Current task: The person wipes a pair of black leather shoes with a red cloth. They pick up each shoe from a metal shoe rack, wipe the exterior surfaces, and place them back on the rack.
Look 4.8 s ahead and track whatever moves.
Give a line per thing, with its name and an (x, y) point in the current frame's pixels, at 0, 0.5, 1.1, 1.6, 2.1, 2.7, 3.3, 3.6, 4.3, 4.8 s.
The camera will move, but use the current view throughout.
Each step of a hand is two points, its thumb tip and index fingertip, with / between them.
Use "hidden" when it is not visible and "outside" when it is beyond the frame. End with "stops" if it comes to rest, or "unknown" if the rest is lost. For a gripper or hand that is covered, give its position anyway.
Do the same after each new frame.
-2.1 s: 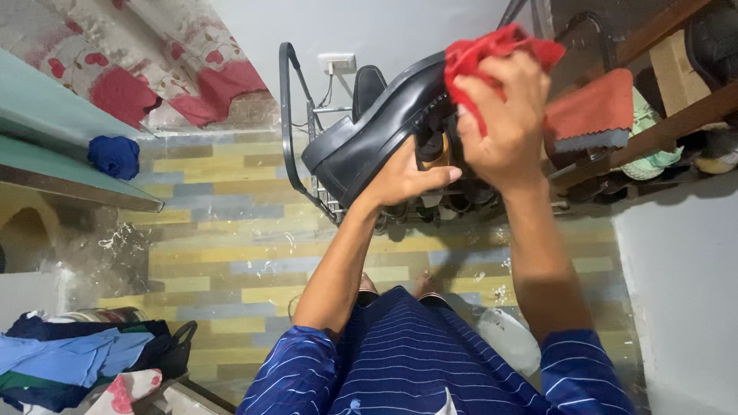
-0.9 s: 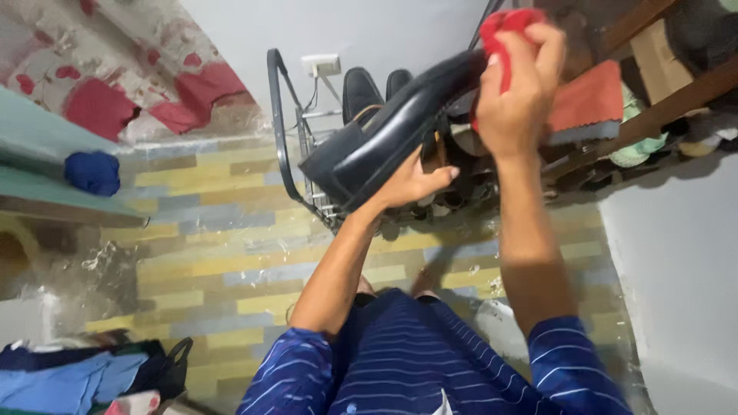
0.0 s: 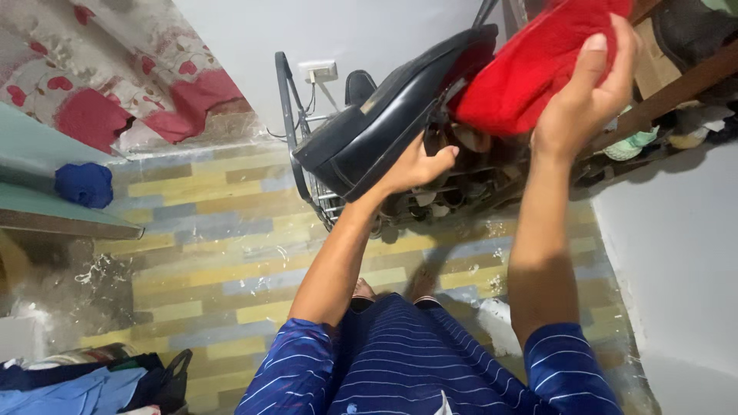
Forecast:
black leather shoe: (392, 113) (391, 126) (403, 118) (372, 129) (387, 108) (392, 83) (392, 77) (382, 69) (399, 144) (368, 119)
red cloth: (533, 67) (485, 43) (529, 46) (414, 98) (501, 96) (530, 78) (417, 113) (409, 97) (462, 70) (397, 140)
left hand: (452, 155)/(437, 101) (455, 155)/(438, 130) (458, 156)/(451, 117) (444, 162)/(440, 153) (380, 91)/(394, 117) (418, 97)/(409, 110) (366, 64)/(389, 40) (367, 75)/(405, 76) (395, 117)/(404, 93) (352, 84)/(360, 73)
right hand: (596, 38)/(601, 14) (476, 83)/(478, 42) (532, 76)/(533, 31) (446, 126)/(435, 99) (561, 78)/(533, 51) (551, 91)/(566, 79) (422, 120)/(422, 95) (404, 96)/(410, 72) (499, 10)/(486, 3) (393, 129)/(408, 97)

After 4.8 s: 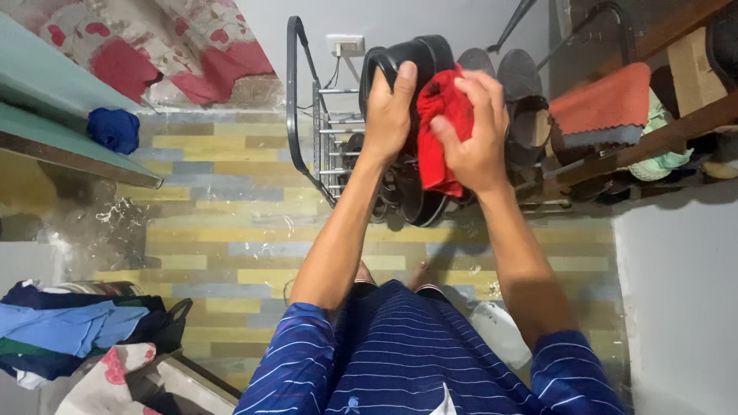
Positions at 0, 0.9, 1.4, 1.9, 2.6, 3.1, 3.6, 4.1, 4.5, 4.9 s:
black leather shoe: (415, 104) (428, 120) (423, 75) (468, 33) (501, 32) (536, 46) (595, 26) (594, 22) (672, 8) (657, 41)
red cloth: (444, 127) (499, 43) (463, 54) (524, 43) (573, 68) (590, 97) (582, 111) (553, 105) (638, 81) (665, 96)
left hand: (407, 65)/(414, 56) (422, 96)/(429, 77) (393, 29)/(433, 32) outside (545, 51)/(562, 43) (557, 61)/(560, 53) (582, 33)/(587, 21) (586, 44)/(596, 20) (615, 74)/(642, 70) (614, 93)/(631, 91)
right hand: (442, 115)/(464, 84) outside (471, 31)/(478, 7) (560, 4)/outside (595, 22)/outside (602, 81)/(631, 69) (585, 104)/(624, 103) (562, 91)/(586, 86) (692, 48)/(725, 51) (709, 71)/outside

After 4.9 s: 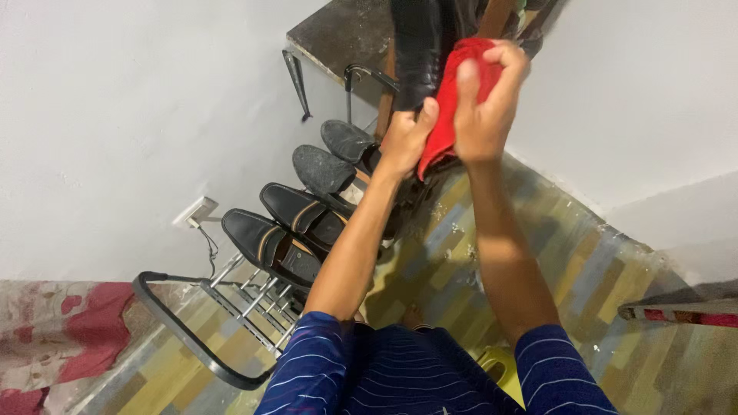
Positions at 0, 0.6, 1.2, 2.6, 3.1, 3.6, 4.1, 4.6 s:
black leather shoe: (421, 52) (397, 85) (403, 58) (420, 79) (406, 90) (399, 96) (404, 72) (402, 59)
red cloth: (459, 95) (498, 122) (435, 128) (471, 88) (449, 101) (458, 85) (427, 128) (412, 113)
left hand: (428, 107)/(438, 86) (406, 94)/(407, 86) (415, 118)/(420, 99) (344, 109)/(414, 84) (386, 110)/(431, 90) (406, 122)/(436, 95) (369, 89)/(434, 79) (353, 68)/(429, 66)
right hand: (468, 64)/(491, 50) (511, 118)/(532, 91) (441, 112)/(453, 90) (488, 58)/(508, 40) (444, 86)/(455, 64) (442, 87)/(475, 61) (439, 126)/(434, 96) (417, 124)/(412, 88)

